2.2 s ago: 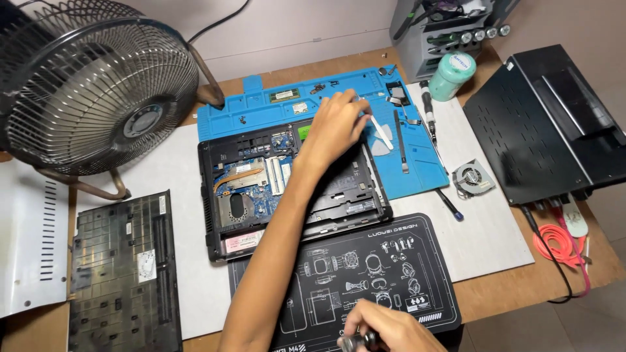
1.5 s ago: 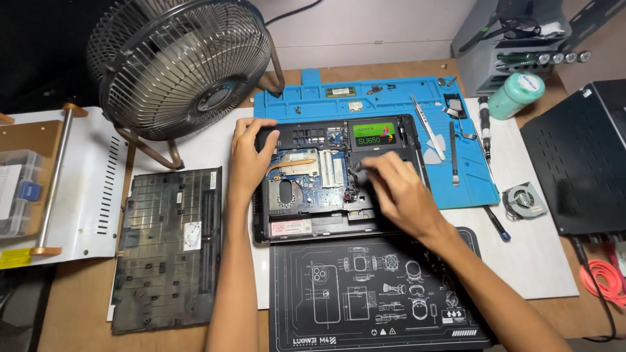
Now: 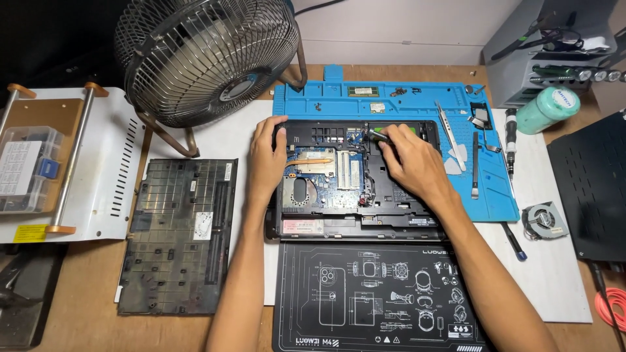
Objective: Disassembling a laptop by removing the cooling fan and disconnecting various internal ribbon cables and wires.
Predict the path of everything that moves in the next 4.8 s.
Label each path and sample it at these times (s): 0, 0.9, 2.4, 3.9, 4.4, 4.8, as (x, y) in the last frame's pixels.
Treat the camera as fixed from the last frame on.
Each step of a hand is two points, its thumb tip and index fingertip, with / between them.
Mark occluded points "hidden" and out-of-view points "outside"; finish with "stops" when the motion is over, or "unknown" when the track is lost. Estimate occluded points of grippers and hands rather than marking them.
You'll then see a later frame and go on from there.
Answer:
left hand: (280, 130)/(288, 118) (280, 130)/(288, 118) (280, 132)/(288, 118) (382, 270)/(377, 243) (385, 246)/(373, 249) (375, 229)/(358, 236)
right hand: (384, 146)/(383, 139) (384, 148)/(381, 140) (383, 149)/(382, 143) (379, 150)/(391, 155) stops

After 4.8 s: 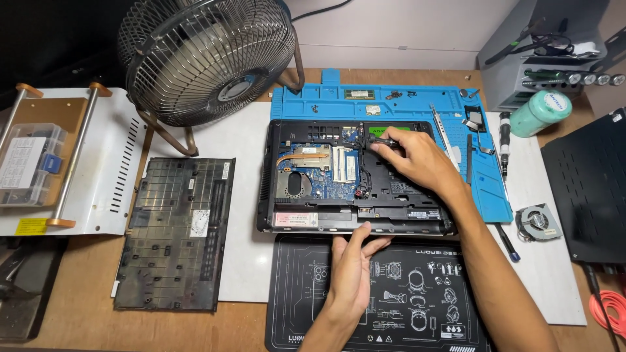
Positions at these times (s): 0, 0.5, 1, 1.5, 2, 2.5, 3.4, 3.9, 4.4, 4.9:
open black laptop: (353, 178) (347, 185) (350, 224) (372, 233) (371, 212) (358, 193) (356, 174) stops
precision screwdriver with silver cap: (385, 143) (428, 115) (411, 153) (452, 207) (448, 269) (385, 278) (366, 247) (370, 247) (373, 264) (376, 264)
left hand: (368, 225)/(353, 234) (345, 231)/(334, 243) (315, 263)/(305, 265) (301, 237)/(295, 231) (344, 135)/(331, 142) (371, 133)/(356, 129) (364, 116)/(363, 123) (355, 116)/(365, 125) (353, 100)/(354, 90) (290, 132)/(300, 128)
right hand: (375, 147)/(386, 155) (417, 120)/(416, 134) (395, 157)/(386, 169) (427, 216)/(428, 218) (425, 270)/(421, 254) (363, 276)/(350, 263) (349, 241)/(337, 230) (352, 239)/(335, 232) (361, 244)/(353, 239) (369, 247)/(351, 234)

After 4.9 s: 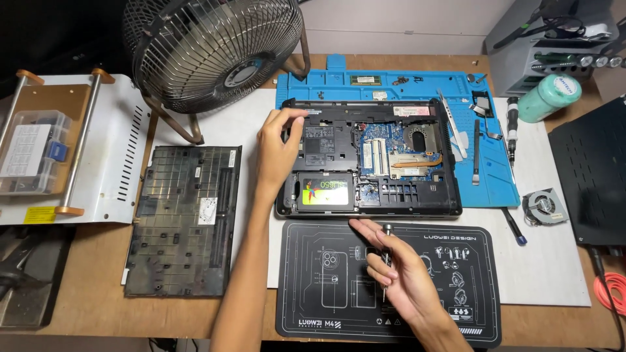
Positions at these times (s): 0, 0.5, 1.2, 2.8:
precision screwdriver with silver cap: (386, 250) (396, 205) (375, 158) (364, 155)
left hand: (299, 119)/(309, 115) (342, 163)/(346, 157) (335, 175)/(347, 168) (337, 174)/(350, 163)
right hand: (379, 233)/(360, 221) (397, 195)/(376, 190) (367, 163)/(374, 146) (357, 158)/(371, 142)

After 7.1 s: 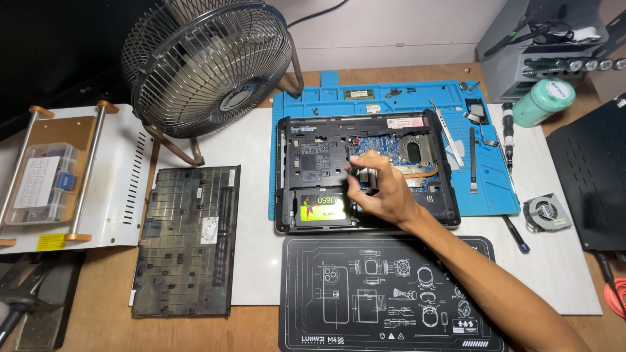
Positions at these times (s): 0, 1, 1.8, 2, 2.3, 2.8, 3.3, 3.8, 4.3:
left hand: (81, 315)/(115, 333) (337, 188)/(341, 183) (340, 193)/(344, 187) stops
right hand: (347, 182)/(350, 166) (350, 178)/(354, 174) (351, 177)/(353, 169) (354, 175)/(355, 171) (351, 180)/(351, 174) (352, 178)/(351, 174) (352, 181)/(352, 176) (358, 177)/(357, 173) (359, 175)/(357, 173)

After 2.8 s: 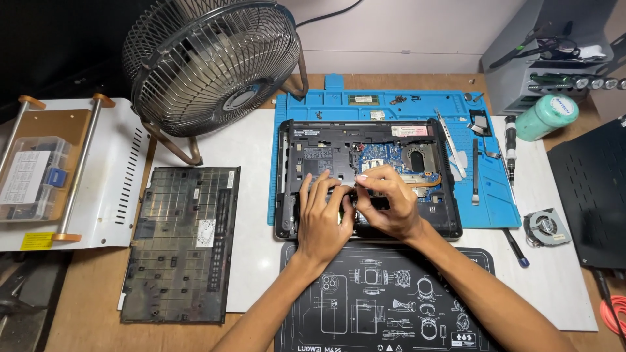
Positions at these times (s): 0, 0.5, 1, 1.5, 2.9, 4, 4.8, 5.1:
left hand: (346, 199)/(350, 194) (347, 199)/(351, 193) (346, 199)/(351, 194) (347, 198)/(351, 194) (346, 200)/(350, 194) (346, 199)/(350, 192) (340, 198)/(347, 178) (340, 198)/(347, 180)

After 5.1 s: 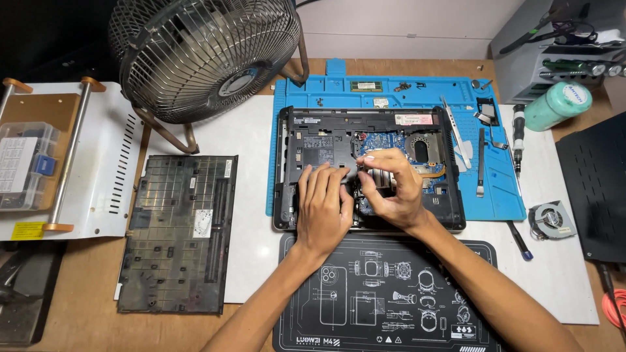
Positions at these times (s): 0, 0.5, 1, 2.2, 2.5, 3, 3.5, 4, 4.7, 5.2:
precision screwdriver with silver cap: (361, 170) (359, 174) (357, 176) (362, 176) (365, 177) (371, 173) (372, 174) (373, 174) (370, 173) (364, 173)
left hand: (341, 188)/(348, 171) (346, 189)/(350, 182) (347, 191)/(349, 182) (352, 192)/(351, 181) (353, 193)/(351, 182) (350, 186)/(351, 184) (350, 180)/(347, 181) (325, 103)/(321, 106) (318, 96)/(307, 101) (298, 95)/(301, 104)
right hand: (363, 170)/(366, 164) (360, 172)/(362, 167) (358, 175)/(362, 169) (364, 177)/(364, 173) (367, 174)/(374, 173) (373, 170)/(384, 171) (371, 169)/(380, 171) (370, 171)/(377, 173) (367, 171)/(371, 170) (362, 170)/(368, 170)

